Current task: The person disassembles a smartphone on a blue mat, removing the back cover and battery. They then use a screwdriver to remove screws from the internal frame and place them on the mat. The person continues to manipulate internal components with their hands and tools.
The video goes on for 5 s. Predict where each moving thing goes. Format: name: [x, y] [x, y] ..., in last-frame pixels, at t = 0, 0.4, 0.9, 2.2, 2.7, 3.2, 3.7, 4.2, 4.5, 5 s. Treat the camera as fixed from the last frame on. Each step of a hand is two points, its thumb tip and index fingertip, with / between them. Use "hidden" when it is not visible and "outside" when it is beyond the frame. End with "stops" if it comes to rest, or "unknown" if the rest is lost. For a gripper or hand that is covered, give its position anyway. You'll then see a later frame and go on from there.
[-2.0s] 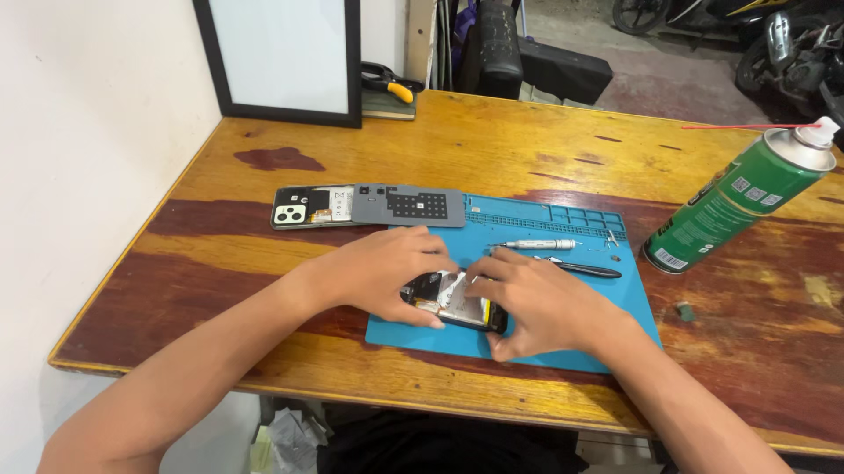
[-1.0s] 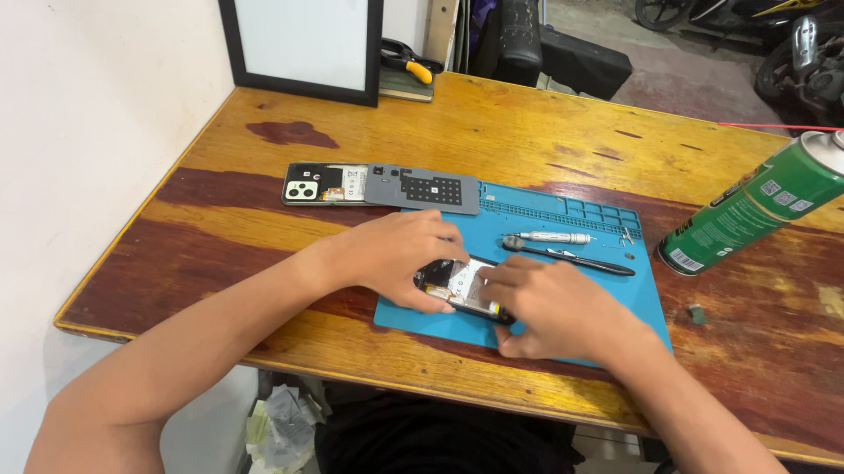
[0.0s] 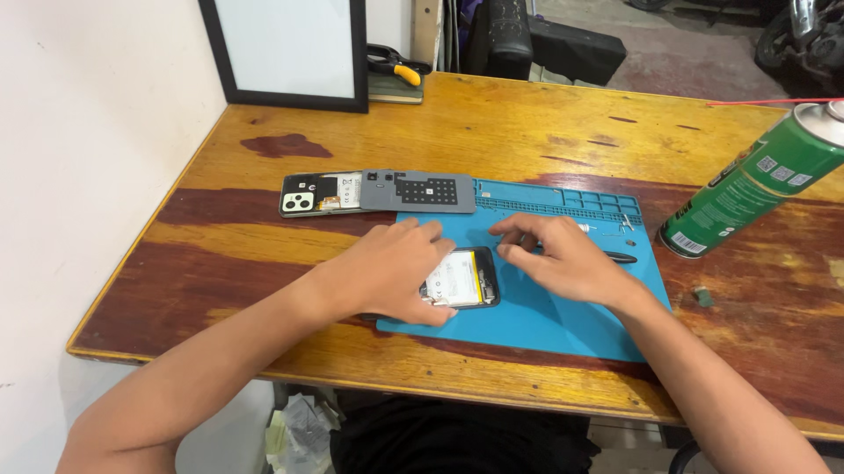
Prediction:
opened black smartphone with exposed battery: [443, 279] [445, 282] [442, 290] [452, 236] [459, 256] [460, 260] [463, 256] [462, 257] [471, 263] [459, 269]
left hand: [443, 318]/[439, 256] [447, 317]/[428, 251] [447, 323]/[426, 255] [441, 283]/[476, 195] [447, 297]/[493, 214] [448, 301]/[497, 213] [454, 296]/[492, 209] [456, 293]/[499, 204] [456, 306]/[496, 215] [452, 308]/[499, 224]
right hand: [506, 252]/[494, 234] [504, 245]/[496, 230] [505, 243]/[501, 232] [508, 237]/[481, 188] [497, 247]/[466, 204] [497, 273]/[469, 199] [496, 282]/[476, 202] [494, 281]/[478, 209] [482, 283]/[484, 212] [498, 261]/[484, 223]

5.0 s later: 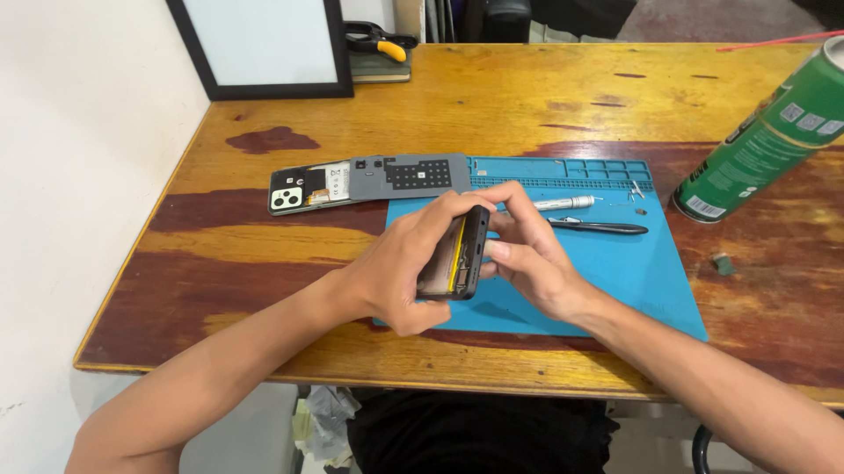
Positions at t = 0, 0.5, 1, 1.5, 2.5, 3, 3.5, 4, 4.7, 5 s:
opened black smartphone with exposed battery: [451, 255] [455, 254] [462, 254] [459, 246] [416, 192] [416, 251] [429, 255] stops
black toothbrush: [588, 226] [588, 226] [588, 226] [588, 226] [588, 226] [588, 226] [554, 221] [542, 188] [540, 178] [540, 178]
small black and silver phone speaker cover: [567, 220] [567, 220] [567, 220] [567, 220] [567, 220] [567, 220] [567, 220] [567, 220] [482, 241] [464, 258]
left hand: [446, 296]/[487, 205] [451, 295]/[493, 202] [461, 290]/[488, 199] [467, 284]/[478, 193] [451, 234]/[423, 147] [454, 296]/[445, 219] [466, 299]/[461, 223] [463, 304]/[458, 224] [458, 296]/[451, 220] [457, 296]/[446, 221]
right hand: [491, 244]/[475, 204] [495, 241]/[479, 207] [496, 241]/[485, 208] [492, 268]/[469, 197] [547, 146]/[554, 126] [631, 213]/[617, 193] [594, 233]/[591, 215] [570, 223]/[571, 212] [504, 238]/[503, 239] [497, 246]/[491, 243]

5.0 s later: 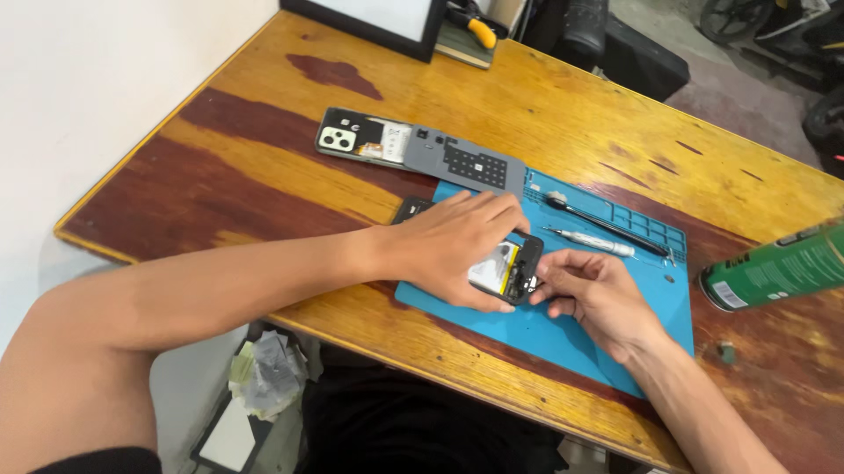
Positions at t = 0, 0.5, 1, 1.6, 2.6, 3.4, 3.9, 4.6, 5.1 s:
left hand: [503, 309]/[519, 233] [500, 311]/[519, 236] [502, 317]/[523, 240] [504, 315]/[524, 235] [499, 316]/[521, 241] [499, 318]/[520, 242] [501, 318]/[520, 241] [503, 318]/[521, 241] [499, 328]/[520, 243]
right hand: [543, 272]/[537, 267] [534, 287]/[523, 265] [535, 286]/[533, 273] [549, 301]/[533, 279] [526, 330]/[520, 296] [533, 324]/[529, 303] [551, 319]/[534, 278] [558, 319]/[533, 278] [561, 316]/[533, 283]

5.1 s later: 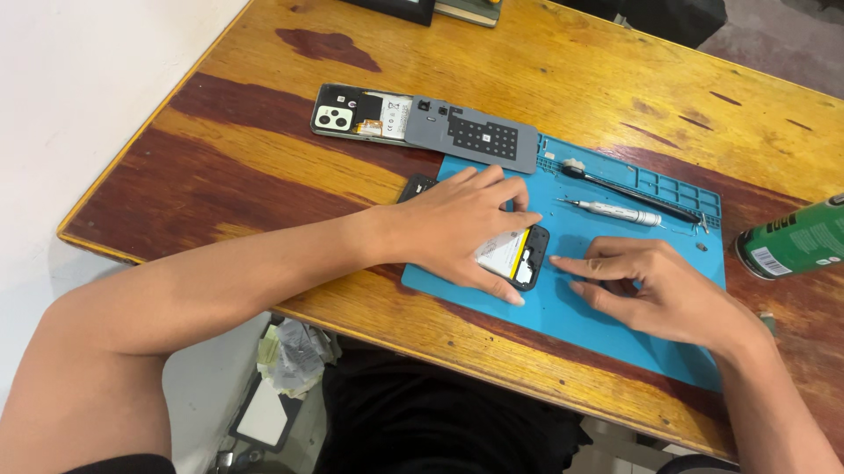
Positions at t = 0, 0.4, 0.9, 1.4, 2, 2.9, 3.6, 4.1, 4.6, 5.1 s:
small black and silver phone speaker cover: [530, 262] [530, 262] [530, 262] [530, 262] [530, 262] [530, 262] [530, 262] [532, 262] [536, 259] [546, 250]
left hand: [510, 310]/[532, 219] [518, 295]/[550, 235] [512, 300]/[550, 232] [511, 299]/[557, 228] [511, 299]/[557, 227] [517, 300]/[548, 237] [514, 301]/[550, 232] [526, 301]/[529, 222] [533, 298]/[530, 215] [543, 203]/[521, 205]
right hand: [577, 296]/[546, 261] [570, 303]/[541, 266] [566, 301]/[539, 259] [575, 304]/[543, 261] [570, 300]/[536, 261] [559, 314]/[531, 276] [566, 260]/[558, 249] [532, 251]/[548, 244] [546, 225]/[547, 243] [566, 209]/[557, 234]

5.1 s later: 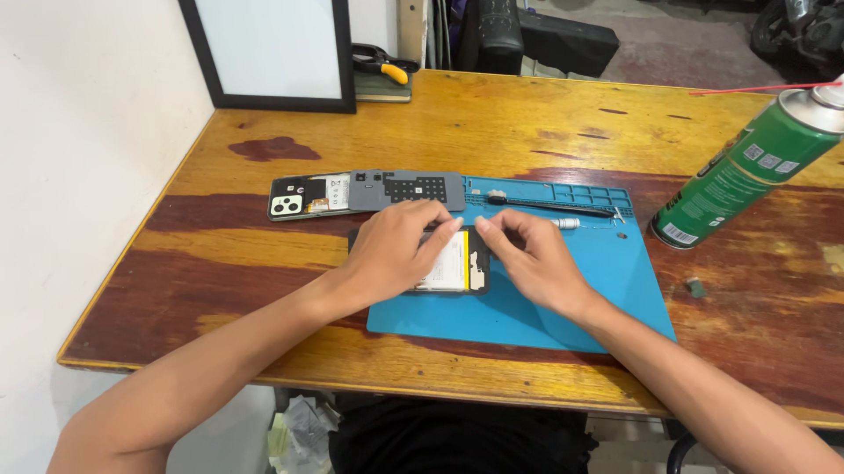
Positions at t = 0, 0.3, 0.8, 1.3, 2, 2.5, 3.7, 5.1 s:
opened black smartphone with exposed battery: [433, 261] [435, 259] [425, 252] [428, 250] [456, 256] [457, 239] [448, 297] [499, 193]
small black and silver phone speaker cover: [479, 263] [482, 258] [469, 244] [470, 237] [486, 194] [474, 173] [469, 226] [450, 157]
left hand: [456, 225]/[443, 231] [457, 218]/[445, 226] [461, 208]/[452, 214] [464, 205]/[464, 209] [445, 203]/[458, 221] [434, 190]/[451, 207] [451, 202]/[472, 232] [452, 231]/[427, 155]
right hand: [483, 224]/[485, 247] [483, 226]/[476, 256] [468, 248]/[480, 281] [468, 251]/[484, 285] [519, 195]/[516, 243] [496, 214]/[476, 242] [492, 217]/[494, 255] [525, 244]/[512, 186]

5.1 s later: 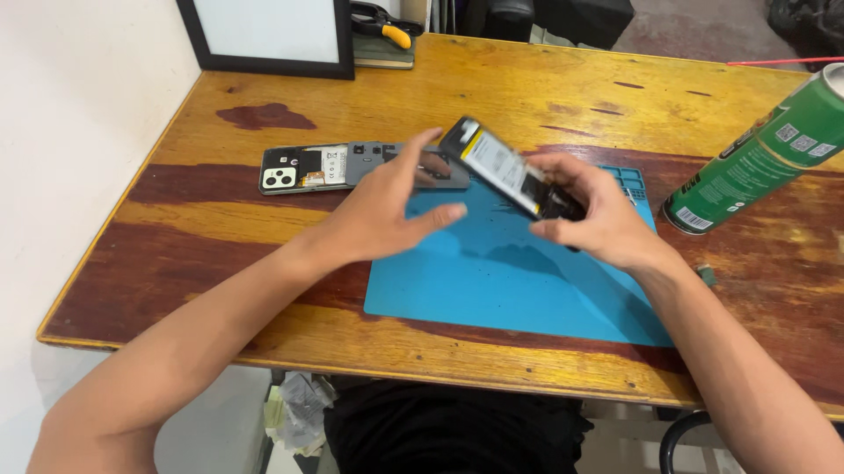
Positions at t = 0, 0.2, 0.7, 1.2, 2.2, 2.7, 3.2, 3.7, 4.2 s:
opened black smartphone with exposed battery: [512, 175] [533, 158] [522, 165] [473, 230] [425, 205] [417, 189] [428, 178] [433, 179] [457, 256]
small black and silver phone speaker cover: [460, 134] [491, 102] [477, 114] hidden hidden hidden hidden hidden hidden
left hand: [461, 214]/[436, 131] [495, 313]/[490, 212] [482, 355]/[517, 280] [450, 278]/[459, 149] [419, 238]/[423, 164] [417, 221]/[412, 152] [421, 216]/[413, 148] [433, 219]/[419, 149] [453, 303]/[453, 220]
right hand: [537, 231]/[525, 168] [551, 209]/[547, 152] [537, 217]/[534, 156] [505, 282]/[486, 204] [533, 275]/[525, 266] [568, 209]/[552, 184] [455, 316]/[453, 246] [451, 312]/[489, 220] [518, 300]/[500, 201]

